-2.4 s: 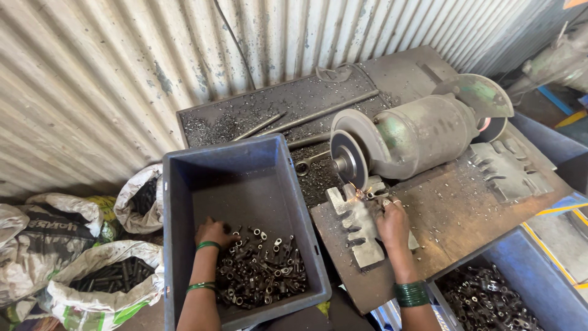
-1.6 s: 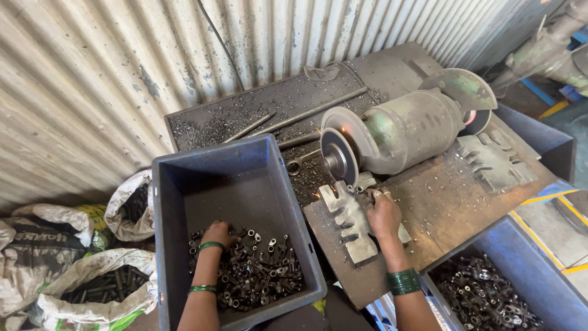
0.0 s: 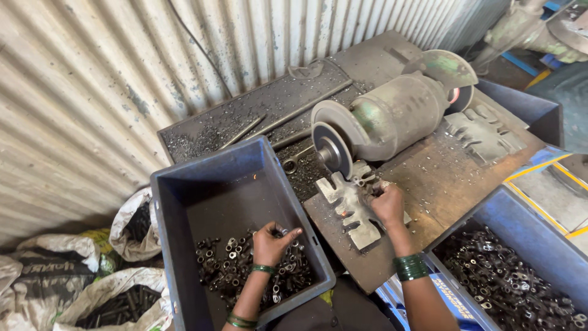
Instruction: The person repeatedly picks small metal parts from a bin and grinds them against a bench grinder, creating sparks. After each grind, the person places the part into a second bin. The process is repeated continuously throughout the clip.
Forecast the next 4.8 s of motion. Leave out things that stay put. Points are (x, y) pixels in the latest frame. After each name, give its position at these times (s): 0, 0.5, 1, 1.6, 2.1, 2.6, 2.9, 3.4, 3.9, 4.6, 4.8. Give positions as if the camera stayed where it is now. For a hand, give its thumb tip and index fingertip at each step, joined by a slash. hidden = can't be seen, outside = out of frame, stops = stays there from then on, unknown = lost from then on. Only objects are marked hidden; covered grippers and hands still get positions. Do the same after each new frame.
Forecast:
small dark metal ring-ended parts: (280, 232) (290, 241) (303, 237) (359, 187) (358, 186) (357, 186) (359, 188) (366, 199) (355, 189) hidden hidden
small dark metal ring-ended parts: hidden hidden hidden (273, 233) (274, 232) (278, 233) (276, 230) (276, 228) (274, 229) (288, 234) (297, 238)
left hand: (299, 229)/(283, 237) (292, 223)/(285, 235) (296, 221)/(292, 234) (279, 230)/(274, 219) (279, 229)/(277, 220) (284, 232)/(280, 222) (281, 229)/(280, 219) (279, 228)/(277, 219) (277, 228)/(276, 220) (283, 227)/(282, 222) (295, 232)/(294, 228)
right hand: (363, 189)/(371, 186) (334, 242)/(337, 225) (306, 240)/(308, 233) (367, 198)/(373, 194) (366, 192)/(368, 185) (365, 192)/(369, 185) (362, 195)/(372, 196) (376, 211)/(370, 198) (360, 197)/(367, 193) (465, 223)/(447, 218) (355, 232)/(340, 228)

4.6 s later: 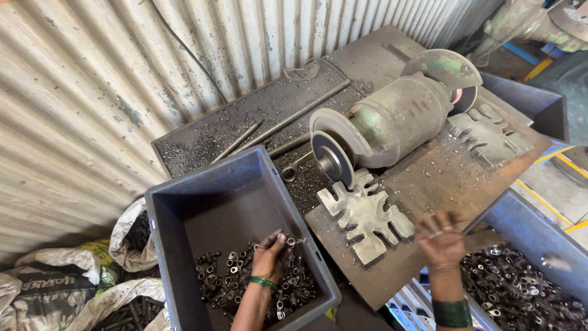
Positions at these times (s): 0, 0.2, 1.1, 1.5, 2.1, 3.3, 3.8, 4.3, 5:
small dark metal ring-ended parts: (289, 242) (299, 246) (361, 191) (356, 188) (356, 187) hidden hidden hidden hidden
small dark metal ring-ended parts: hidden hidden hidden hidden hidden (276, 234) (315, 236) (360, 193) (357, 191)
left hand: (284, 234)/(283, 229) (297, 239)/(295, 235) (289, 263)/(276, 240) (278, 255)/(279, 241) (289, 260)/(288, 244) (288, 236)/(287, 222) (294, 247)/(293, 225) (284, 258)/(269, 239) (268, 227)/(268, 218)
right hand: (470, 227)/(452, 223) (358, 237)/(343, 234) (366, 203)/(371, 195) (365, 194)/(368, 189) (363, 192)/(368, 187) (425, 221)/(411, 218) (326, 235)/(317, 228) (366, 205)/(373, 200) (367, 200)/(370, 193)

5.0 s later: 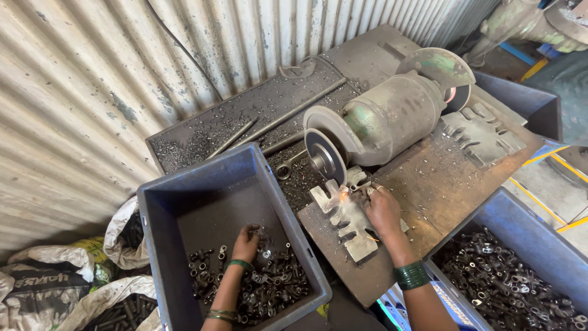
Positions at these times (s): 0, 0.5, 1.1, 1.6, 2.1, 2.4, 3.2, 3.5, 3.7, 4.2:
small dark metal ring-ended parts: (352, 189) (350, 189) (360, 187) (477, 216) hidden hidden hidden hidden hidden hidden
small dark metal ring-ended parts: (254, 231) (262, 250) (275, 245) (283, 249) (299, 246) (355, 199) (354, 190) stops
left hand: (263, 225)/(263, 216) (264, 230)/(269, 224) (270, 234)/(271, 224) (277, 232)/(279, 222) (295, 233)/(297, 234) (285, 241)/(276, 226) (278, 240)/(271, 226) (276, 237)/(270, 223) (278, 239)/(273, 226) (281, 239)/(277, 230)
right hand: (362, 198)/(365, 192) (357, 195)/(362, 189) (366, 204)/(365, 192) (462, 215)/(473, 208) (308, 257)/(303, 237) (362, 213)/(366, 209) (362, 202)/(365, 192) stops

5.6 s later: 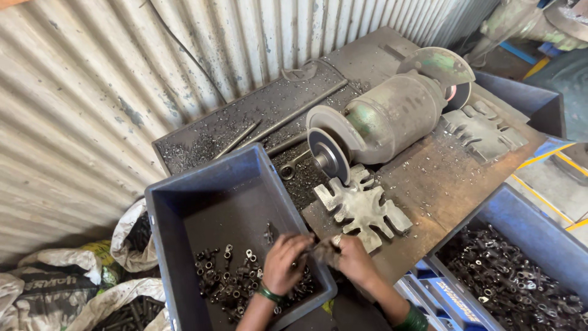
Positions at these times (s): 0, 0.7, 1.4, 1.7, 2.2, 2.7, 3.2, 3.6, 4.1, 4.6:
small dark metal ring-ended parts: (314, 248) (361, 193) (360, 191) (355, 189) (355, 190) (358, 192) (391, 209) (459, 223) hidden hidden
small dark metal ring-ended parts: hidden hidden hidden hidden hidden hidden (249, 242) (259, 226) (313, 231) (360, 195)
left hand: (306, 252)/(312, 238) (270, 244)/(265, 228) (257, 255)/(232, 240) (257, 251)/(251, 245) (268, 253)/(260, 248) (267, 263)/(252, 244) (261, 249)/(253, 231) (274, 226)/(266, 211) (308, 228)/(310, 220) (286, 240)/(275, 222)
right hand: (322, 252)/(319, 245) (365, 202)/(368, 197) (367, 200)/(370, 195) (363, 197)/(367, 189) (368, 196)/(369, 188) (359, 200)/(368, 194) (393, 214)/(393, 201) (454, 225)/(452, 212) (321, 243)/(316, 226) (365, 208)/(371, 202)

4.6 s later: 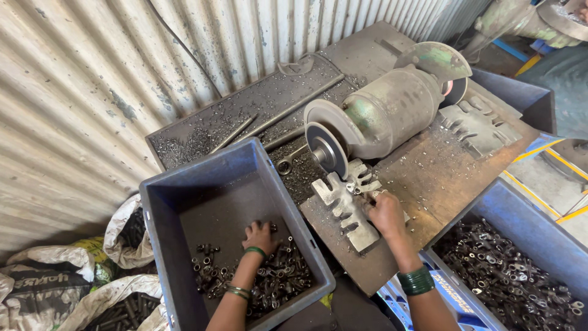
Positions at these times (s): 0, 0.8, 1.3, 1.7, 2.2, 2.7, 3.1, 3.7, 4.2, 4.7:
small dark metal ring-ended parts: (356, 190) (352, 184) (350, 185) (352, 184) (384, 200) hidden hidden hidden hidden hidden
small dark metal ring-ended parts: hidden hidden hidden (269, 236) (274, 222) (304, 236) (314, 227) (322, 234) (356, 197) (353, 183)
left hand: (283, 235)/(271, 217) (280, 241)/(277, 225) (279, 248)/(278, 231) (282, 235)/(276, 223) (270, 206)/(280, 208) (297, 218)/(312, 224) (308, 225)/(318, 212) (312, 225)/(314, 219) (305, 224)/(300, 209) (306, 231)/(298, 213)
right hand: (361, 203)/(367, 197) (365, 192)/(364, 184) (360, 191)/(362, 184) (355, 194)/(363, 191) (382, 205)/(389, 198) (354, 230)/(347, 217) (315, 237)/(316, 223) (324, 232)/(317, 230) (360, 203)/(364, 199) (368, 192)/(367, 180)

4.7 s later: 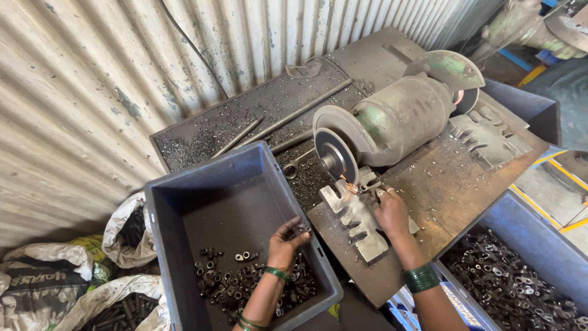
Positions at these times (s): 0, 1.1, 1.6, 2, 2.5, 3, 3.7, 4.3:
small dark metal ring-ended parts: (298, 231) (296, 231) (280, 227) (278, 220) (273, 221) (294, 230) (322, 239) (359, 189)
left hand: (309, 236)/(302, 218) (307, 234)/(301, 216) (270, 214)/(277, 209) (287, 219)/(285, 209) (284, 218)/(280, 214) (306, 235)/(300, 222) (314, 246)/(312, 235) (302, 249)/(285, 220)
right hand: (373, 198)/(372, 187) (358, 196)/(368, 191) (365, 199)/(365, 191) (364, 192)/(366, 183) (368, 197)/(370, 189) (442, 209)/(431, 197) (331, 242)/(328, 235) (365, 198)/(370, 193)

